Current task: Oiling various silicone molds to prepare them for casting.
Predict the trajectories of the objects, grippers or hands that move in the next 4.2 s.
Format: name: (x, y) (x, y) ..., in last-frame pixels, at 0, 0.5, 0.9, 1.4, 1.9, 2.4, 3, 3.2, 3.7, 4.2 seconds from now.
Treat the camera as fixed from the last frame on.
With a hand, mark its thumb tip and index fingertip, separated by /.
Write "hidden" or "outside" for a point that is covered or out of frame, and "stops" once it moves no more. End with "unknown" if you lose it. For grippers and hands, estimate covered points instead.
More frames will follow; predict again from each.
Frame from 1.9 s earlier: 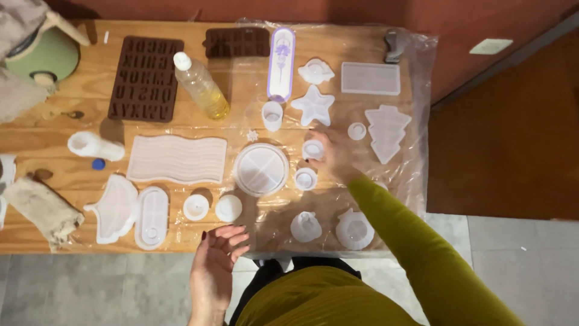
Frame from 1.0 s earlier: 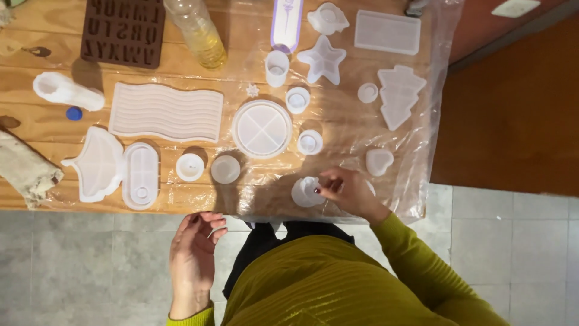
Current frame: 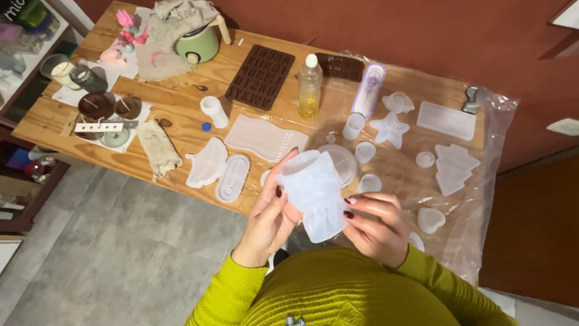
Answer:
translucent figurine silicone mold: (314, 194) (310, 197) (319, 191) (322, 172) (313, 170) (315, 166) (323, 162) (317, 165) (312, 181) (322, 200)
left hand: (285, 190)/(294, 152) (283, 194)/(289, 160) (304, 193)/(290, 159) (311, 195)/(300, 173) (292, 187)/(291, 174) (309, 178)/(292, 167) (316, 185)/(311, 178) (315, 185)/(308, 184) (303, 179)/(294, 163) (311, 199)/(313, 187)
right hand: (340, 217)/(350, 216) (328, 214)/(343, 206) (332, 200)/(344, 195) (332, 187)/(341, 181) (332, 182)/(330, 167) (321, 189)/(325, 185) (331, 173)/(346, 165) (327, 168)/(337, 150) (324, 195)/(318, 183) (334, 202)/(324, 188)

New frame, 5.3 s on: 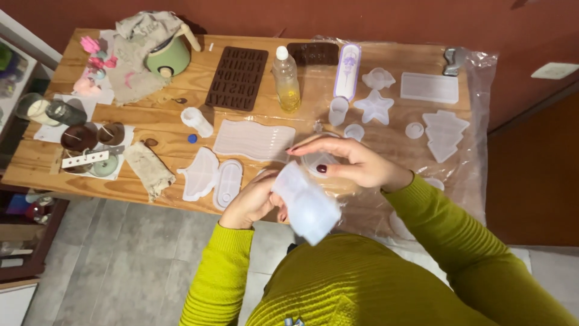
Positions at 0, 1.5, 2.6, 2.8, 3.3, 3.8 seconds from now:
translucent figurine silicone mold: (307, 205) (291, 232) (302, 196) (299, 199) (302, 212) (304, 207)
left hand: (283, 176)/(294, 183) (294, 187)/(309, 194) (294, 223)/(282, 190) (288, 223)/(279, 196) (286, 210)/(279, 200) (284, 228)/(281, 200)
right hand: (320, 173)/(296, 153) (317, 223)/(287, 200) (324, 197)/(327, 187) (320, 198)/(320, 181) (316, 200)/(312, 184) (330, 194)/(322, 177)

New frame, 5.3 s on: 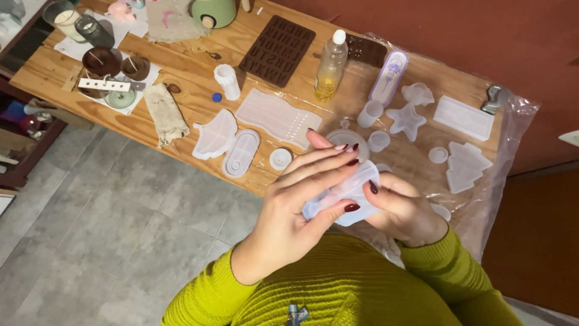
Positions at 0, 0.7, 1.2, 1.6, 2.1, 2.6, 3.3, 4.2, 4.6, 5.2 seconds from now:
translucent figurine silicone mold: (346, 195) (343, 193) (339, 194) (338, 195) (316, 228) (323, 202) (330, 162) (325, 176) (297, 181) (267, 153)
left hand: (350, 206)/(354, 166) (345, 204)/(350, 162) (341, 210)/(349, 165) (342, 210)/(348, 165) (300, 206)/(311, 186) (292, 184)/(308, 172) (327, 184)/(315, 139) (330, 188)/(319, 144) (304, 179)/(288, 146) (282, 168)/(260, 134)
right hand: (372, 188)/(346, 180) (362, 188)/(323, 170) (357, 189)/(315, 166) (357, 191)/(322, 177) (343, 281)/(338, 228) (357, 202)/(349, 158) (342, 176)/(346, 144) (330, 189)/(329, 153) (348, 116)/(349, 100) (324, 130)/(316, 107)

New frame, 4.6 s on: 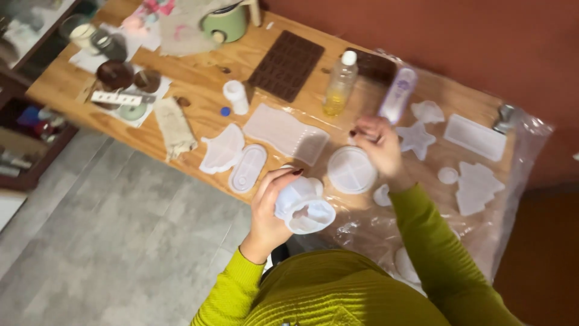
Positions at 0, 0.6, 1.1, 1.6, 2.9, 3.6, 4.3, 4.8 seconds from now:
translucent figurine silicone mold: (303, 207) (273, 178) (342, 237) (349, 288) (356, 280) (356, 219) (376, 218) (366, 224)
left hand: (310, 205)/(295, 173) (289, 193)/(267, 159) (323, 218)/(337, 188) (340, 267)/(342, 263) (337, 287)/(334, 277) (344, 214)/(335, 208) (365, 239)/(353, 225) (351, 220)/(343, 216)
right hand: (356, 138)/(357, 122) (331, 155)/(324, 132) (356, 225)/(354, 221) (380, 292)/(379, 268) (377, 287)/(369, 273) (359, 220)/(376, 211) (382, 205)/(402, 213) (378, 220)/(384, 222)

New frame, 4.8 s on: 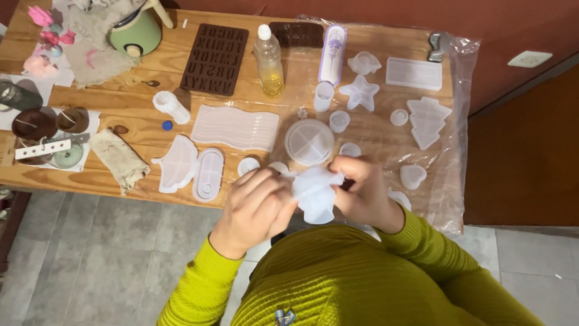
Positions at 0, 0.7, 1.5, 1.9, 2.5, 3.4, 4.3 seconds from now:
translucent figurine silicone mold: (316, 193) (324, 215) (309, 166) (292, 160) (315, 185) (273, 193) (286, 183)
left hand: (298, 194)/(287, 193) (297, 213)/(288, 215) (315, 206)/(289, 176) (292, 171)/(272, 158) (307, 191)/(299, 195) (275, 175)/(254, 174) (250, 190)/(239, 183)
right hand: (329, 185)/(336, 185) (338, 212)/(355, 197) (327, 156)/(324, 165) (312, 174)/(301, 160) (307, 172)/(329, 160) (314, 208)/(318, 183) (329, 179)/(323, 173)

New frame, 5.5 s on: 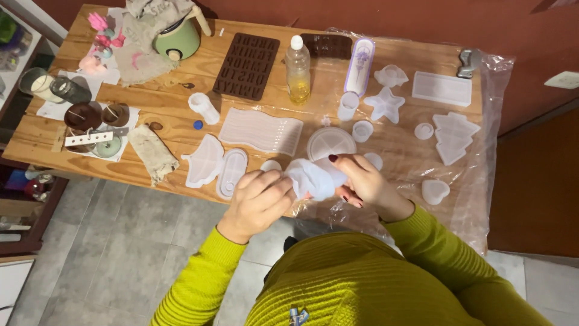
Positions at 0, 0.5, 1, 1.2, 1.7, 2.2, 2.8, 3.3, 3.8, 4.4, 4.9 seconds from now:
translucent figurine silicone mold: (314, 178) (299, 173) (303, 175) (305, 170) (305, 180) (299, 178) (257, 126) (222, 115) (258, 147) (268, 163) (271, 165)
clear bottle of yellow oil: (298, 71) (298, 71) (298, 71) (298, 71) (298, 71) (298, 71) (298, 71) (288, 63) (310, 39) (304, 116) (299, 130)
left hand: (297, 196)/(291, 191) (286, 180)/(277, 186) (276, 163)/(274, 168) (291, 185)/(293, 177) (300, 203)/(295, 181) (285, 184)/(286, 181) (239, 143)/(245, 133) (224, 151)/(225, 143) (256, 175)/(253, 168) (271, 184)/(260, 174) (275, 186)/(262, 186)
right hand: (339, 160)/(328, 163) (320, 158)/(319, 155) (322, 150)/(329, 161) (324, 145)/(331, 155) (319, 150)/(311, 153) (317, 155)/(325, 161) (304, 99)/(308, 91) (284, 73)/(299, 50) (347, 96)/(326, 24) (366, 140)/(322, 81) (368, 141)/(325, 98)

